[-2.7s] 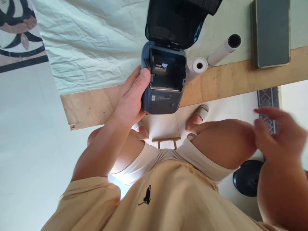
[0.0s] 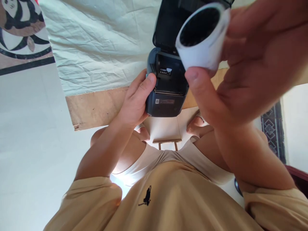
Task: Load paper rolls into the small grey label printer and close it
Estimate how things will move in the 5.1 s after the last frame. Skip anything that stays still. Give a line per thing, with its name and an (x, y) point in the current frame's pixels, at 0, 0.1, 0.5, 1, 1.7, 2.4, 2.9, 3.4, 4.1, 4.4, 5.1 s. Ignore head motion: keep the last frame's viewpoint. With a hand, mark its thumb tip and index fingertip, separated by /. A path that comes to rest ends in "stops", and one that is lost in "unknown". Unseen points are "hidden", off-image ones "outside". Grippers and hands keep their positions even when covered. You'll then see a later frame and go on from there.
white paper roll with wide black core: hidden (184, 60) (174, 65) (170, 85) hidden hidden hidden hidden hidden hidden (173, 84)
left hand: (143, 64)/(166, 72) (146, 66)/(167, 73) (152, 69)/(167, 71) (154, 73)/(163, 72) (169, 98)/(166, 69) (165, 80)/(165, 76) (129, 63)/(167, 67) (116, 63)/(160, 71) (126, 66)/(158, 79) (132, 62)/(157, 78) (138, 69)/(167, 77)

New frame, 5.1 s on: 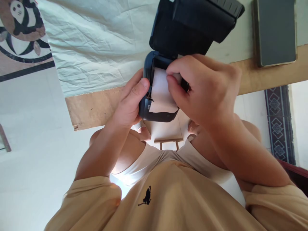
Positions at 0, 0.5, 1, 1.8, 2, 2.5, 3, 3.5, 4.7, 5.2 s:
white paper roll with wide black core: (166, 83) (171, 85) (195, 70) (234, 46) (217, 44) (215, 48) (212, 52) stops
white paper roll with narrow core: (196, 69) (196, 69) (196, 69) (196, 69) (198, 69) (216, 66) (207, 80) (208, 82) (206, 81) (203, 81)
left hand: (127, 70)/(161, 76) (137, 70)/(160, 78) (135, 67)/(163, 73) (131, 67)/(163, 73) (132, 68)/(162, 72) (134, 67)/(162, 73) (135, 66)/(164, 73) (136, 66)/(162, 73) (131, 66)/(161, 72) (131, 66)/(161, 73)
right hand: (177, 73)/(172, 77) (181, 96)/(180, 80) unknown

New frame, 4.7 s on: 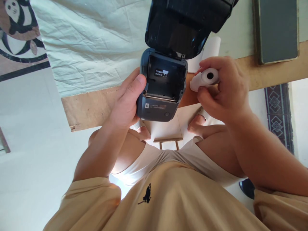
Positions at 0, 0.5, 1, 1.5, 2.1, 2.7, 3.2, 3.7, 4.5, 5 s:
small grey label printer: (162, 85) (162, 86) (161, 85) (161, 86) (159, 86) (162, 86) (164, 85) (162, 86) (158, 80) (158, 80)
white paper roll with narrow core: (205, 79) (202, 80) (201, 81) (180, 77) (166, 81) (165, 87) hidden hidden hidden hidden
left hand: (126, 64)/(158, 71) (126, 64)/(158, 71) (128, 65)/(160, 71) (151, 80)/(159, 77) (150, 82)/(158, 77) (159, 106)/(150, 53) (160, 105)/(150, 56) (155, 91)/(156, 77) (129, 63)/(155, 62) (112, 65)/(150, 69)
right hand: (203, 92)/(199, 69) (204, 92)/(196, 70) (199, 90)/(197, 67) (177, 89)/(173, 61) (173, 91)/(170, 88) (195, 82)/(208, 55) (183, 84)/(198, 100) (167, 93)/(194, 103) (171, 91)/(182, 97) (166, 99)/(182, 100)

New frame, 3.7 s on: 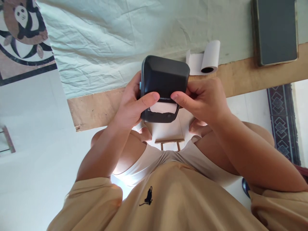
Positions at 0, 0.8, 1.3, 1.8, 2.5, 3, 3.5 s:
small grey label printer: (164, 87) (160, 81) (160, 82) (162, 84) (164, 91) (162, 88) (161, 87)
white paper roll with narrow core: hidden hidden hidden hidden (167, 89) (224, 69) (256, 46)
left hand: (157, 92)/(158, 79) (133, 66)/(157, 65) (117, 68)/(152, 71) unknown
right hand: (169, 94)/(195, 104) (172, 92)/(183, 98) (168, 100)/(183, 101) (173, 97)/(192, 107) (178, 85)/(175, 82) (223, 85)/(219, 65) (227, 64)/(245, 43)

